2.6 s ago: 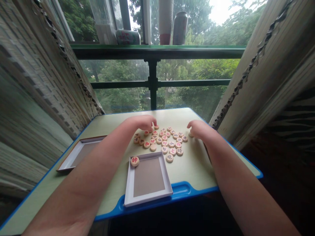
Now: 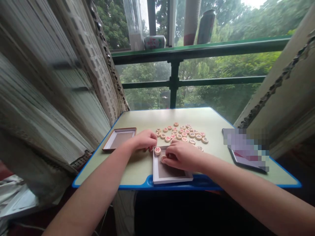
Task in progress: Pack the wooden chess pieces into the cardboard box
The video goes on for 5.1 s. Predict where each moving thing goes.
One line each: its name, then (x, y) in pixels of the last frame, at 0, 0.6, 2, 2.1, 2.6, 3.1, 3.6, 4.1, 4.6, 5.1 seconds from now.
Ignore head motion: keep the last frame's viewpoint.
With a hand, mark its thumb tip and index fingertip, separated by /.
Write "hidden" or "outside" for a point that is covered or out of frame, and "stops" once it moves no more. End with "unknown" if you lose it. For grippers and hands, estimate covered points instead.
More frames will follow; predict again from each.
white cardboard box tray: (170, 170) (171, 170) (171, 170) (171, 170) (172, 170) (173, 168) (173, 160) (170, 161) (173, 159) (167, 160)
left hand: (154, 144)/(156, 147) (151, 148)/(156, 149) (152, 149)/(156, 150) (152, 149)/(155, 150) (155, 152)/(156, 150) (156, 151)/(158, 149) (155, 146)/(159, 145) stops
right hand: (164, 160)/(169, 161) (165, 162)/(168, 159) (167, 159)/(168, 158) (165, 159)/(168, 158) (165, 158)/(164, 157) (166, 158)/(166, 156) (177, 131)/(175, 131) (170, 138)/(168, 140) (177, 134)/(174, 136) (173, 136)/(170, 137)

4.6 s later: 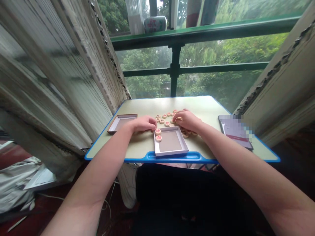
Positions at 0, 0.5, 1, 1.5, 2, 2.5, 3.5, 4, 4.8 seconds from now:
white cardboard box tray: (170, 141) (165, 142) (163, 142) (163, 142) (164, 139) (165, 139) (164, 139) (164, 140) (162, 145)
round wooden chess piece with red character: hidden hidden hidden hidden hidden hidden (178, 120) (164, 122) (154, 135)
left hand: (154, 130)/(155, 130) (154, 128)/(152, 128) (157, 129)/(154, 128) (153, 126)/(154, 127) (152, 125)/(152, 127) (151, 121)/(149, 124) (149, 128)/(154, 126) (149, 127)/(150, 129) (149, 124)/(150, 127)
right hand: (175, 119)/(172, 121) (171, 120)/(169, 123) (170, 119)/(172, 124) (172, 120)/(170, 122) (185, 112)/(180, 112) (171, 121)/(173, 120) (175, 122)/(174, 122) (165, 124)/(163, 124) (156, 138)/(155, 137)

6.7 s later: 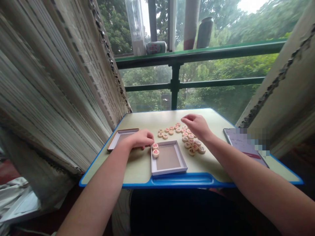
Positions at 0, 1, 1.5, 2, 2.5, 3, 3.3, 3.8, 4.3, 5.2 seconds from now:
white cardboard box tray: (168, 157) (165, 161) (174, 154) (175, 155) stops
left hand: (152, 143)/(153, 145) (158, 144)/(154, 144) (157, 141)/(155, 143) (159, 140)/(158, 143) (164, 132)/(165, 135) (162, 130)/(162, 131) (163, 133)/(163, 134) (162, 134)/(163, 136) (155, 136)/(162, 135) (155, 136)/(163, 136)
right hand: (183, 119)/(181, 122) (198, 130)/(194, 126) (201, 131)/(200, 130) (179, 129)/(175, 128) (194, 132)/(191, 129) (192, 130)/(187, 128) (191, 136)/(187, 134) (196, 136)/(193, 135) (193, 130)/(186, 130) (193, 136)/(190, 135)

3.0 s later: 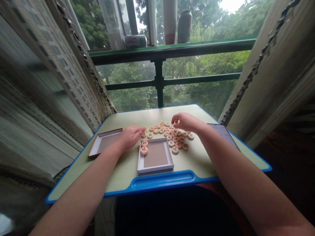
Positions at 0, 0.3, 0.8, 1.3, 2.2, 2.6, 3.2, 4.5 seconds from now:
left hand: (145, 129)/(146, 130) (146, 132)/(147, 134) (145, 134)/(147, 136) (138, 136)/(147, 135) (139, 136)/(147, 135) (140, 136)/(148, 132) (142, 138)/(153, 130) (138, 138)/(150, 134)
right hand: (176, 127)/(171, 125) (175, 134)/(172, 132) (179, 133)/(177, 132) (177, 127)/(170, 127) (177, 133)/(175, 132) (187, 127)/(181, 125) (179, 127)/(171, 125) (176, 131)/(180, 129)

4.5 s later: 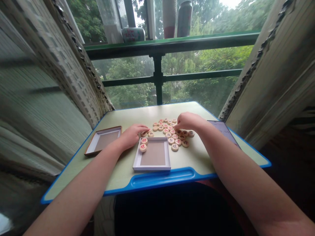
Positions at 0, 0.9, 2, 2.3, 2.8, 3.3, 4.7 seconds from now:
left hand: (137, 135)/(149, 131) (137, 133)/(148, 128) (141, 132)/(149, 134) (138, 131)/(147, 128) (140, 131)/(149, 130) (139, 131)/(148, 131) (139, 131)/(144, 136)
right hand: (175, 128)/(179, 126) (168, 124)/(164, 124) (166, 121)/(164, 117) (156, 126)/(153, 126) (166, 124)/(160, 121) (169, 128)/(166, 127) (192, 127)/(187, 125)

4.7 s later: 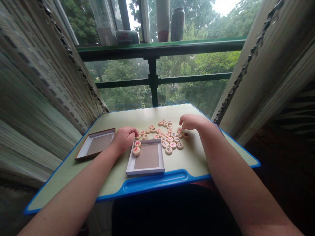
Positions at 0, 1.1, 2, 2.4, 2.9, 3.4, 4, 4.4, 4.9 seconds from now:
left hand: (133, 133)/(138, 138) (130, 136)/(139, 135) (133, 134)/(140, 133) (133, 136)/(140, 137) (136, 138)/(141, 141) (136, 138)/(141, 142) (155, 134)/(161, 126) (155, 132)/(153, 132) (144, 128)/(149, 127)
right hand: (186, 128)/(181, 126) (177, 123)/(182, 134) (169, 134)/(166, 131) (172, 136)/(167, 135) (151, 139)/(149, 137) (146, 146)/(141, 146) (165, 125)/(167, 122) (164, 128)/(160, 128) (179, 153)/(167, 127)

